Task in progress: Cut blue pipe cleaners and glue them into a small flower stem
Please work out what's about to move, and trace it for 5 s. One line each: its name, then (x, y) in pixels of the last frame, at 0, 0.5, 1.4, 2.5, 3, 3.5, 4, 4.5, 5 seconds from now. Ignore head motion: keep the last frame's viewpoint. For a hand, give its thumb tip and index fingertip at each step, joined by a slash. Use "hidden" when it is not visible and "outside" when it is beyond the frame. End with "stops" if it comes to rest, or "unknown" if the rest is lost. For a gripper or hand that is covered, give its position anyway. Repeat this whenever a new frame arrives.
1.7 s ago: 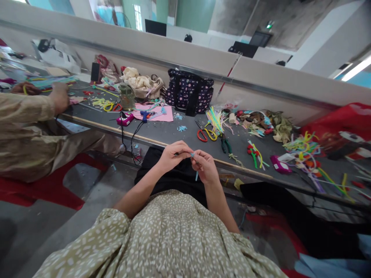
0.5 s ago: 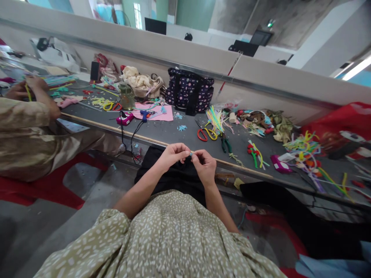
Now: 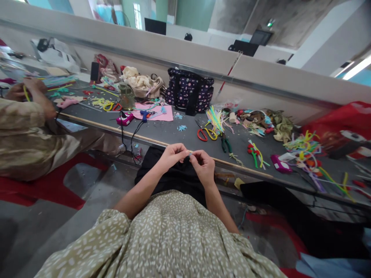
left hand: (190, 152)/(186, 156) (190, 154)/(185, 156) (190, 152)/(186, 156) (193, 151)/(192, 150) (190, 149)/(189, 151) (189, 148)/(186, 155) (190, 149)/(186, 156) stops
right hand: (191, 157)/(191, 158) (190, 161)/(188, 162) (192, 156)/(192, 158) (196, 153)/(199, 148) (193, 154)/(192, 152) (193, 155)/(191, 153) (193, 155)/(191, 155) stops

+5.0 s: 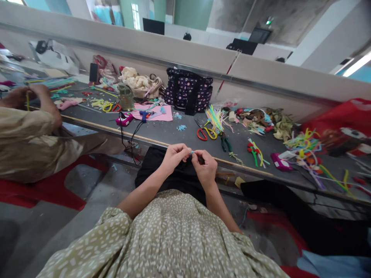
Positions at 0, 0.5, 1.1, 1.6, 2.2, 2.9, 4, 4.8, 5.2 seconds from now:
light blue pipe cleaner stem: (192, 153) (193, 149) (191, 149) (189, 149) (185, 148) (175, 150) (187, 163) stops
left hand: (192, 149)/(188, 157) (187, 144)/(190, 151) (193, 151)/(191, 152) (189, 147)/(187, 151) (186, 145)/(184, 147) (172, 135)/(170, 139) (196, 157)/(194, 157) (196, 158)/(192, 160) (197, 160)/(193, 162)
right hand: (194, 155)/(192, 155) (197, 151)/(194, 151) (193, 155)/(191, 150) (190, 156)/(188, 149) (188, 156)/(185, 154) (185, 157)/(182, 156) (197, 151)/(197, 152) stops

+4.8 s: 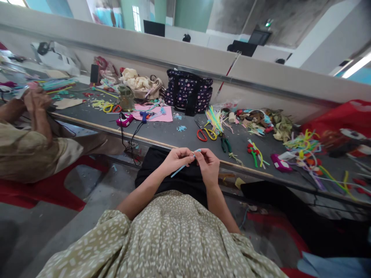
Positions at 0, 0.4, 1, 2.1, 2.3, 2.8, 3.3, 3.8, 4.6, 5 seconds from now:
light blue pipe cleaner stem: (185, 164) (187, 164) (186, 165) (188, 163) (188, 162) (188, 162) (196, 159) (195, 158) (196, 157) (185, 166)
right hand: (197, 154)/(196, 154) (198, 153)/(198, 155) (196, 155)/(197, 158) (198, 155)/(198, 160) (197, 154)/(197, 158) (197, 153)/(197, 157) (202, 153)/(201, 159) (203, 152)/(200, 156) (207, 152)/(203, 155) (198, 153)/(196, 158)

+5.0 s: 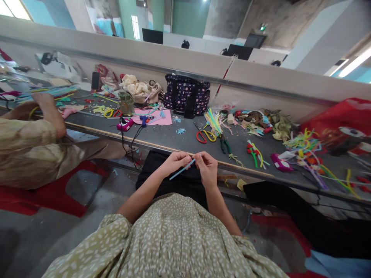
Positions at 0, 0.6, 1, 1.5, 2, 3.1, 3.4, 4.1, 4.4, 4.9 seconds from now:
light blue pipe cleaner stem: (184, 168) (181, 168) (182, 166) (181, 170) (186, 162) (180, 166) (180, 169) (178, 168) (174, 166) (163, 159)
left hand: (193, 158)/(190, 166) (194, 161)/(192, 165) (194, 160)/(191, 163) (194, 161)/(191, 163) (194, 159)/(190, 163) (192, 157)/(191, 161) (192, 157)/(190, 160) (190, 158)/(188, 160) (184, 156)/(183, 159) (170, 147)/(169, 150)
right hand: (197, 155)/(195, 159) (195, 155)/(193, 155) (194, 156)/(193, 159) (194, 156)/(191, 159) (195, 155)/(190, 156) (195, 155)/(192, 156) (195, 154)/(193, 157) (194, 153)/(192, 157) (190, 153)/(188, 155) (171, 145)/(171, 148)

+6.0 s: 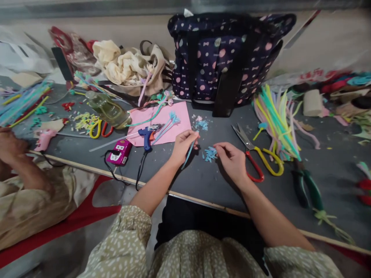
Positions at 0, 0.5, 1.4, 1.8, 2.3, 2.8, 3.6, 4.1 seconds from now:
light blue pipe cleaner stem: (189, 152) (183, 152) (159, 166) (162, 166) (168, 227) outside (192, 148) (201, 150)
blue hot glue gun: (147, 135) (147, 135) (145, 136) (146, 136) (143, 125) (198, 119) (244, 135) (232, 144)
left hand: (200, 132)/(199, 137) (190, 130)/(191, 136) (160, 162)/(173, 162) (162, 161)/(176, 162) (156, 242)/(171, 220) unknown
right hand: (218, 147)/(214, 147) (209, 149)/(207, 145) (137, 142)/(146, 124) (141, 144)/(147, 126) (144, 133)/(147, 116) (200, 125)/(200, 119) (237, 140)/(236, 140) (221, 148)/(220, 151)

